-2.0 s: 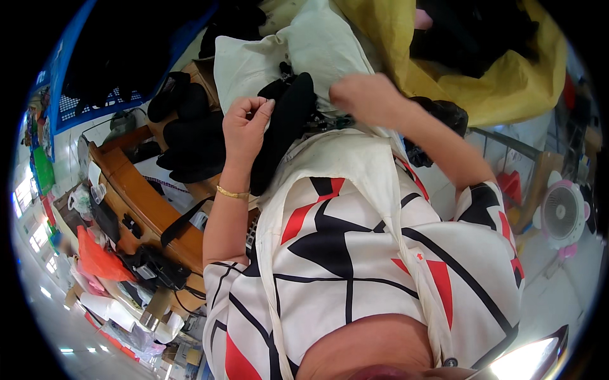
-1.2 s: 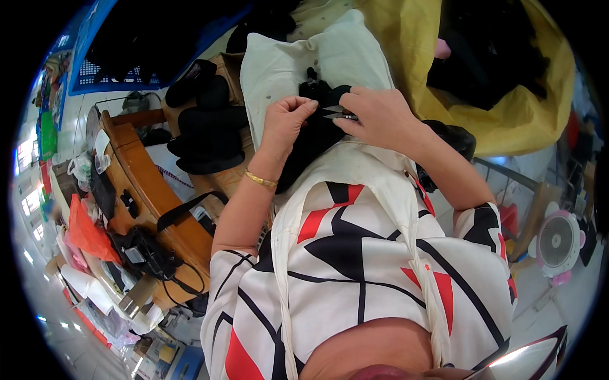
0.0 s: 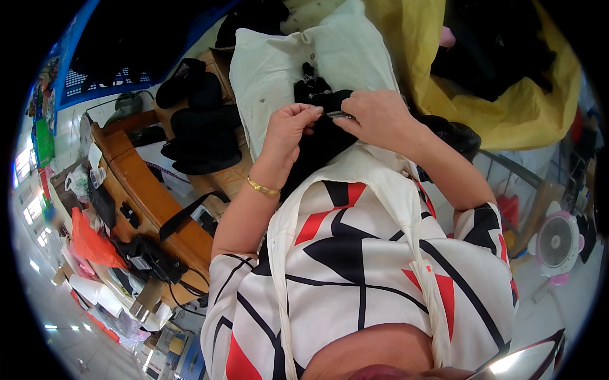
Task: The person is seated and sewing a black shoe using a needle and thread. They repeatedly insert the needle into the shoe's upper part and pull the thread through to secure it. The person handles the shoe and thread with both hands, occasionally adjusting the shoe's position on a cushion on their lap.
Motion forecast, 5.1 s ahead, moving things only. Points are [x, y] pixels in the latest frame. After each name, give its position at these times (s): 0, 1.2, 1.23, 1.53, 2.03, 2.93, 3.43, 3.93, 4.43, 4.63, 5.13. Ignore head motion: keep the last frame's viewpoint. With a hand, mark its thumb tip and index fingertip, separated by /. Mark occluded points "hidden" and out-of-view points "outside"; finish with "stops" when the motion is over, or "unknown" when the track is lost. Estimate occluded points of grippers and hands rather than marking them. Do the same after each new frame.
black fabric shoe: [319, 142] [320, 143] [320, 143] [317, 142] [334, 127] [286, 107] [293, 120] [298, 104] [277, 112] [276, 112] hidden
metal thread snips: [340, 115] [337, 121] [340, 128] [354, 130] stops
left hand: [318, 108]/[318, 112] [317, 109]/[318, 110] [315, 109]/[315, 110] [317, 116]/[317, 115] [326, 143]/[321, 144] [297, 123]/[290, 133] [280, 125]/[277, 130] [285, 116]/[279, 128] [261, 126]/[260, 129] [259, 126]/[262, 127] [299, 100]/[298, 93]
right hand: [342, 122]/[356, 116] [337, 132]/[352, 125] [337, 139]/[351, 131] [336, 132]/[343, 128] [400, 67]/[395, 68] [321, 114]/[333, 95] [313, 117]/[323, 108] [320, 115]/[330, 117] [297, 116]/[320, 121] [297, 115]/[318, 119] [460, 13]/[439, 6]

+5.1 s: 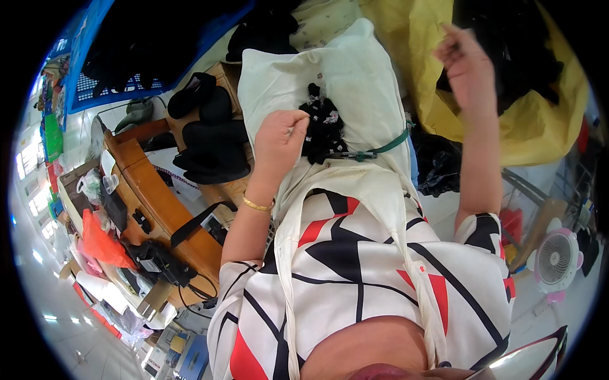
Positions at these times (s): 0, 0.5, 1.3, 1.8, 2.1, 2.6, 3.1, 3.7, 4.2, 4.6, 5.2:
sewing needle with thread: hidden [347, 115] hidden hidden [345, 123] [323, 152] [321, 159] hidden hidden hidden hidden
small black bow with gem: hidden hidden hidden [308, 132] [305, 146] [316, 159] [318, 165] [320, 162] [308, 155] [295, 152] [282, 134]
left hand: [305, 123]/[304, 116] [311, 131]/[304, 130] [307, 133]/[292, 107] [308, 140]/[305, 129] [304, 151]/[304, 137] [307, 162]/[307, 148] [311, 169]/[309, 155] [315, 172]/[314, 161] [322, 165]/[318, 154] [313, 153]/[309, 147] [295, 137]/[292, 132]
right hand: [464, 37]/[444, 29] [346, 112]/[344, 116] [336, 125]/[339, 119] [322, 140]/[322, 128] [334, 129]/[330, 128] [336, 152]/[327, 149] [331, 158]/[324, 158] [326, 160]/[317, 145] [326, 161]/[321, 155] [307, 157]/[309, 158] [313, 119]/[310, 110]

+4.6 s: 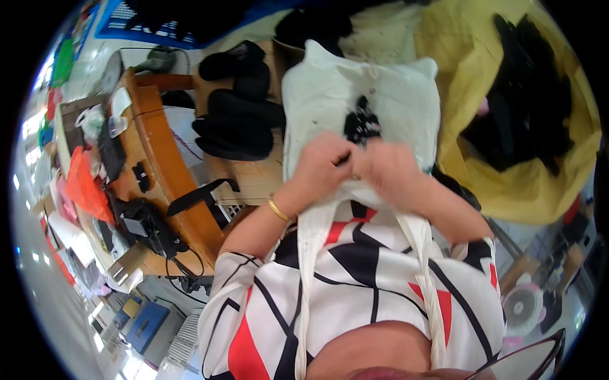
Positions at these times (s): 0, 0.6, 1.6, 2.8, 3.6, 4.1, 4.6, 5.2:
black fabric shoe: [231, 60] [231, 60] [282, 64] [319, 117] stops
small black bow with gem: [344, 159] [330, 136] [393, 116] hidden hidden hidden hidden hidden
left hand: [356, 164]/[355, 157] [341, 142]/[339, 137] [272, 96]/[274, 89] [320, 124]/[325, 116] [327, 122]/[331, 117] [329, 125]/[331, 122] [330, 126]/[335, 123] [325, 121]/[329, 125]
right hand: [361, 169]/[360, 170] [369, 133]/[368, 125] [400, 112]/[397, 111] [346, 142]/[345, 135] [356, 138]/[354, 136] [350, 134]/[349, 131] stops

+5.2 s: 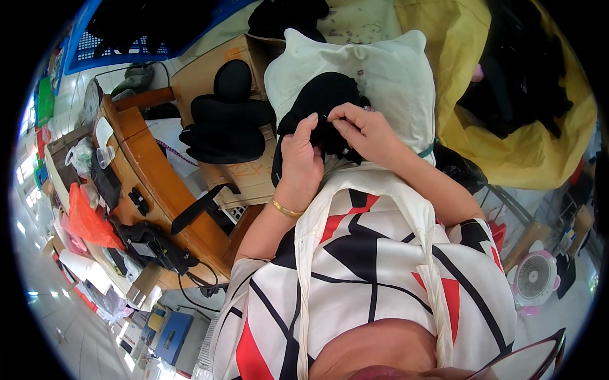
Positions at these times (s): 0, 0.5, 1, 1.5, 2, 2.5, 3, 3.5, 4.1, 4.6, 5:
black fabric shoe: [309, 110] [310, 126] [337, 110] [357, 117] [355, 111] [353, 110] [354, 110] [351, 109] stops
sewing needle with thread: [326, 118] hidden hidden hidden [384, 135] [372, 141] [374, 147] hidden hidden hidden hidden
small black bow with gem: hidden hidden hidden hidden [366, 139] [363, 140] [370, 150] [375, 152] [377, 149] [379, 134] [372, 148]
left hand: [313, 114]/[318, 117] [340, 129]/[341, 122] [365, 142]/[361, 136] [374, 140]/[364, 133] [362, 136]/[364, 136] [356, 135]/[365, 137] [364, 143]/[365, 138] [373, 145]/[372, 141] [376, 141]/[374, 138] [378, 143]/[376, 142] [380, 149]/[377, 146]
right hand: [338, 124]/[336, 120] [344, 116]/[346, 109] [393, 114]/[395, 114] [410, 119]/[404, 123] [394, 144]/[388, 141] [383, 150]/[377, 142] [384, 151]/[379, 145] [381, 147]/[380, 148] [387, 148]/[384, 144] [384, 144]/[379, 129] [391, 128]/[378, 116]

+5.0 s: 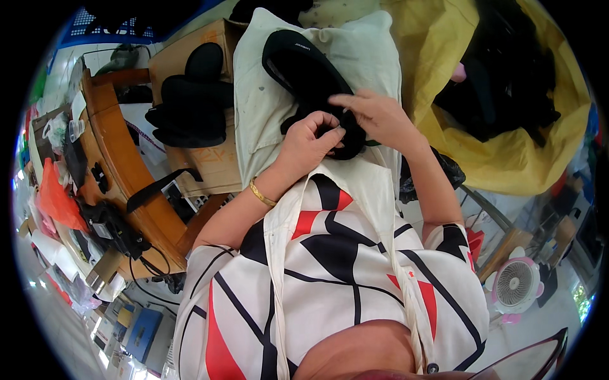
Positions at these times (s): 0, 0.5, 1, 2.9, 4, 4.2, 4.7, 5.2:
black fabric shoe: [312, 85] [312, 98] [311, 102] [313, 100] [307, 101] [311, 103] stops
sewing needle with thread: hidden hidden hidden [313, 138] [315, 80] [330, 71] [314, 139] [313, 139]
small black bow with gem: [333, 130] [311, 129] [307, 143] stops
left hand: [342, 131]/[339, 128] [314, 137]/[312, 129] [315, 146]/[316, 138] [298, 151]/[307, 145] [295, 148]/[306, 137] [297, 147]/[306, 137] [300, 145]/[300, 136] [299, 144]/[301, 137]
right hand: [355, 109]/[342, 96] [336, 115]/[333, 110] [325, 129]/[334, 130] [324, 139]/[320, 135] [314, 85]/[314, 96] [345, 73]/[335, 83] [329, 145]/[325, 139] [329, 148]/[323, 140]

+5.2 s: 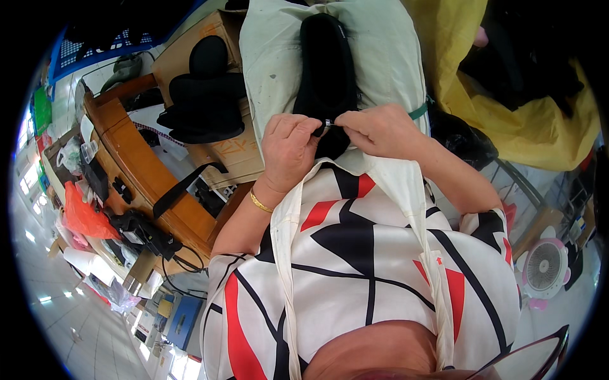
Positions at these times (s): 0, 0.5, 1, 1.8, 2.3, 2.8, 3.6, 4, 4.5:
black fabric shoe: [326, 84] [327, 82] [327, 77] [324, 85] [326, 90] [326, 86] [288, 76] [276, 100] [277, 87]
sewing needle with thread: [333, 123] [326, 121] [315, 115] hidden hidden hidden [303, 43] hidden hidden
small black bow with gem: [325, 124] [323, 124] [323, 127] [327, 125] [327, 128] hidden hidden hidden [258, 72]
left hand: [318, 129]/[319, 123] [323, 130]/[316, 124] [320, 136]/[321, 125] [321, 137]/[321, 124] [318, 134]/[320, 122] [318, 129]/[319, 119] [261, 117]/[247, 107] [232, 64]/[252, 47] [241, 65]/[253, 92]
right hand: [351, 131]/[344, 123] [344, 134]/[345, 126] [331, 117]/[334, 111] [311, 72]/[315, 86] [307, 73]/[312, 84] [285, 73]/[284, 82] [323, 54]/[311, 52] [279, 91]/[293, 81] [281, 92]/[299, 88]

